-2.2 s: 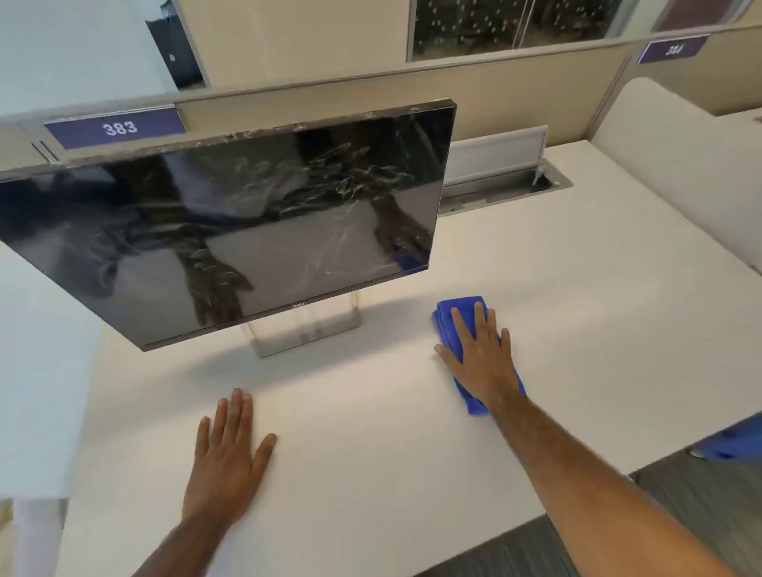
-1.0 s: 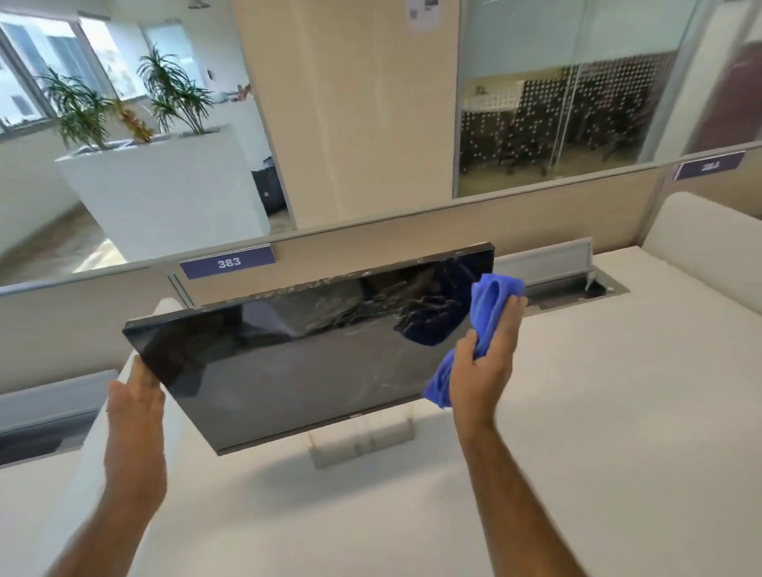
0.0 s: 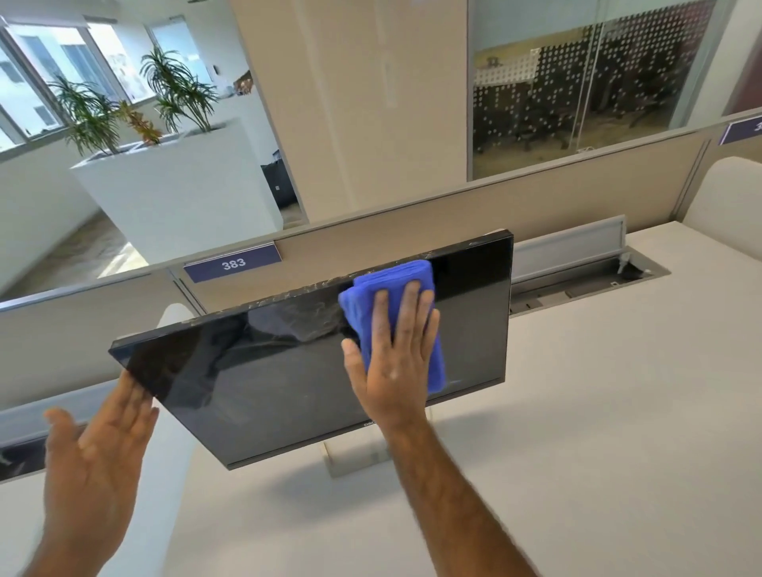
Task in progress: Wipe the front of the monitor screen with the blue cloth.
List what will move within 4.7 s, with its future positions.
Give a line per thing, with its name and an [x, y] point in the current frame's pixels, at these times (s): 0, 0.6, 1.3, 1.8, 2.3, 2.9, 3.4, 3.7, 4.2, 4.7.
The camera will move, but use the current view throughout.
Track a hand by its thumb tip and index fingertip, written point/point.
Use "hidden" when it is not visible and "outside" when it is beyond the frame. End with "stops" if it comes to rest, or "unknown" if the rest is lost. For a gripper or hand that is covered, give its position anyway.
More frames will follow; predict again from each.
blue cloth: [393, 321] [395, 316] [312, 370] [263, 391] [253, 410] [232, 417] [285, 440] [350, 424] [366, 411] [246, 383]
left hand: [69, 402]/[135, 368] [38, 412]/[141, 362] [5, 418]/[113, 369] [12, 426]/[113, 368] [4, 425]/[116, 370] [33, 420]/[126, 371] [10, 426]/[123, 369] outside/[121, 371] [25, 428]/[111, 378] outside/[120, 368]
right hand: [350, 330]/[388, 289] [362, 330]/[393, 289] [306, 396]/[259, 379] [257, 426]/[204, 412] [248, 440]/[191, 431] [220, 450]/[170, 431] [281, 467]/[233, 463] [348, 447]/[300, 449] [368, 426]/[318, 435] [241, 401]/[191, 389]

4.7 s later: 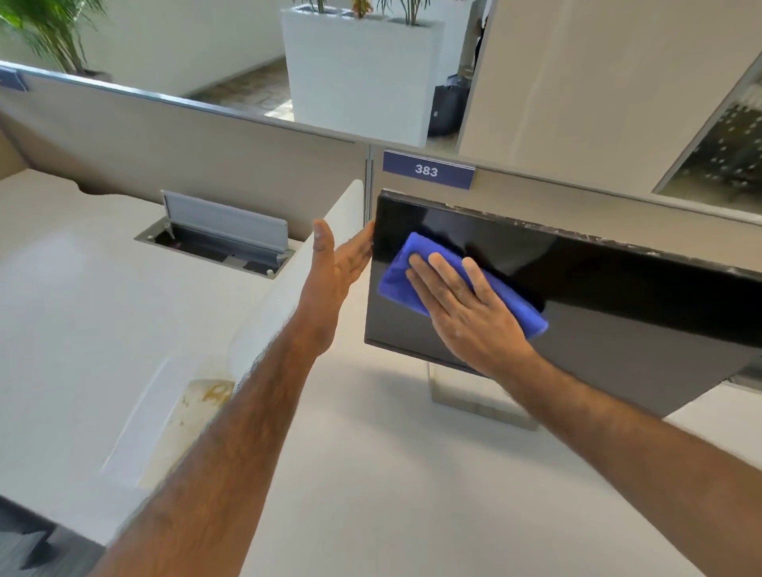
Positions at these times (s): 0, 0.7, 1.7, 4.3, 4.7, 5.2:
right hand: [440, 300]/[418, 267] [432, 302]/[433, 263] unknown

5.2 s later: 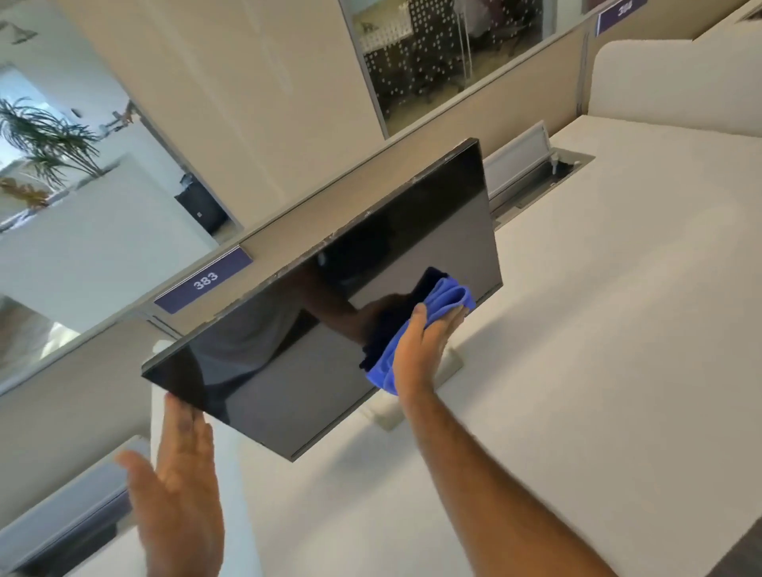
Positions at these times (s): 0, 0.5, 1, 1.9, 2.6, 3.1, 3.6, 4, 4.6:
blue cloth: hidden [297, 421] [377, 295] [207, 350] [380, 239] [437, 194] [463, 170] [483, 164] [460, 175]

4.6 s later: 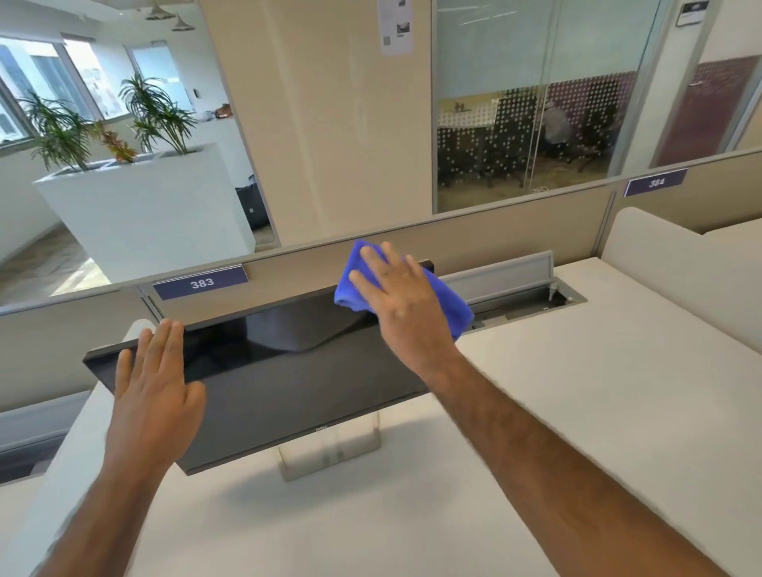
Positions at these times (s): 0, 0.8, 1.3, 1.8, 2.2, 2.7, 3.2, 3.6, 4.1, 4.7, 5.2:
blue cloth: [401, 292] [433, 280] [425, 308] [442, 413] [444, 423] [434, 348] [413, 290] [357, 315] [209, 349] [131, 387] [148, 372]
left hand: [183, 386]/[175, 325] [188, 381]/[178, 326] [186, 384]/[172, 324] [178, 392]/[173, 352] [191, 383]/[178, 331] [192, 381]/[178, 327] [192, 383]/[172, 325] [182, 379]/[166, 318] [102, 383]/[94, 333] [84, 350]/[133, 316] [194, 337]/[150, 318]
right hand: [391, 291]/[364, 268] [422, 277]/[397, 270] [434, 298]/[433, 274] [438, 397]/[440, 391] [442, 399]/[447, 394] [438, 324]/[432, 318] [420, 291]/[418, 260] [338, 314]/[343, 276] [163, 347]/[187, 302] [120, 359]/[119, 340] [376, 287]/[399, 255]

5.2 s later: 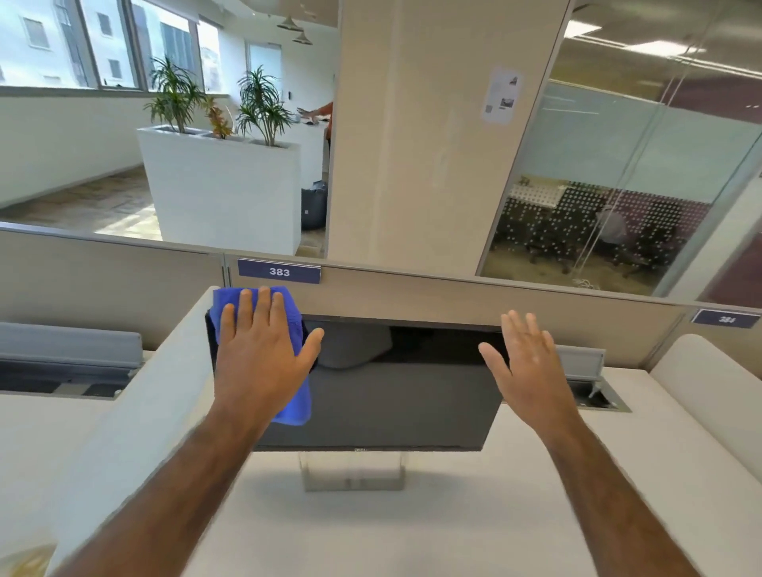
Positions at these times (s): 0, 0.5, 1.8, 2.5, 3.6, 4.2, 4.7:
blue cloth: [262, 347] [264, 346] [226, 376] [210, 487] [220, 402] [232, 339] [302, 347]
left hand: [315, 331]/[273, 299] [305, 343]/[276, 284] [204, 370]/[212, 335] [210, 467]/[218, 463] [207, 384]/[224, 360] [255, 340]/[254, 282] [321, 344]/[328, 291]
right hand: [486, 341]/[504, 316] [473, 350]/[485, 324] [478, 359]/[488, 327] [484, 362]/[478, 318] [483, 362]/[490, 330] [477, 360]/[489, 327] [500, 360]/[523, 326]

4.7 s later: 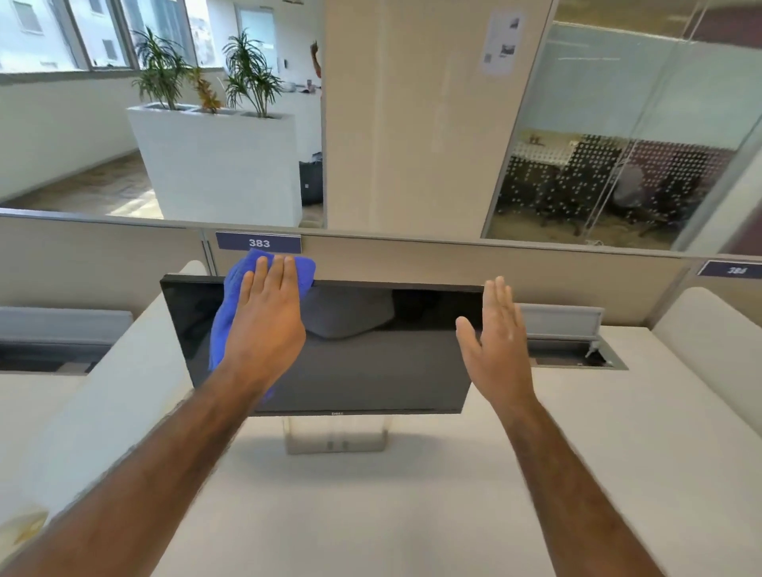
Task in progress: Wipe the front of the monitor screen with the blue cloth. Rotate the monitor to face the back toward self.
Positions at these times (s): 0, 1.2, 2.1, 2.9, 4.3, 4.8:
blue cloth: [256, 312] [437, 305] [156, 301] [205, 444] [389, 560] [389, 560]
black computer monitor: [327, 345] [327, 345] [327, 345] [327, 345] [327, 345] [345, 350]
left hand: [275, 308]/[280, 254] [453, 312]/[483, 268] [157, 326]/[175, 265] [195, 430]/[200, 412] [400, 484]/[367, 434] [233, 317]/[193, 277]
right hand: [464, 317]/[490, 281] [521, 323]/[492, 308] [512, 324]/[486, 306] [524, 332]/[489, 320] [490, 303]/[502, 280] [457, 309]/[472, 282]

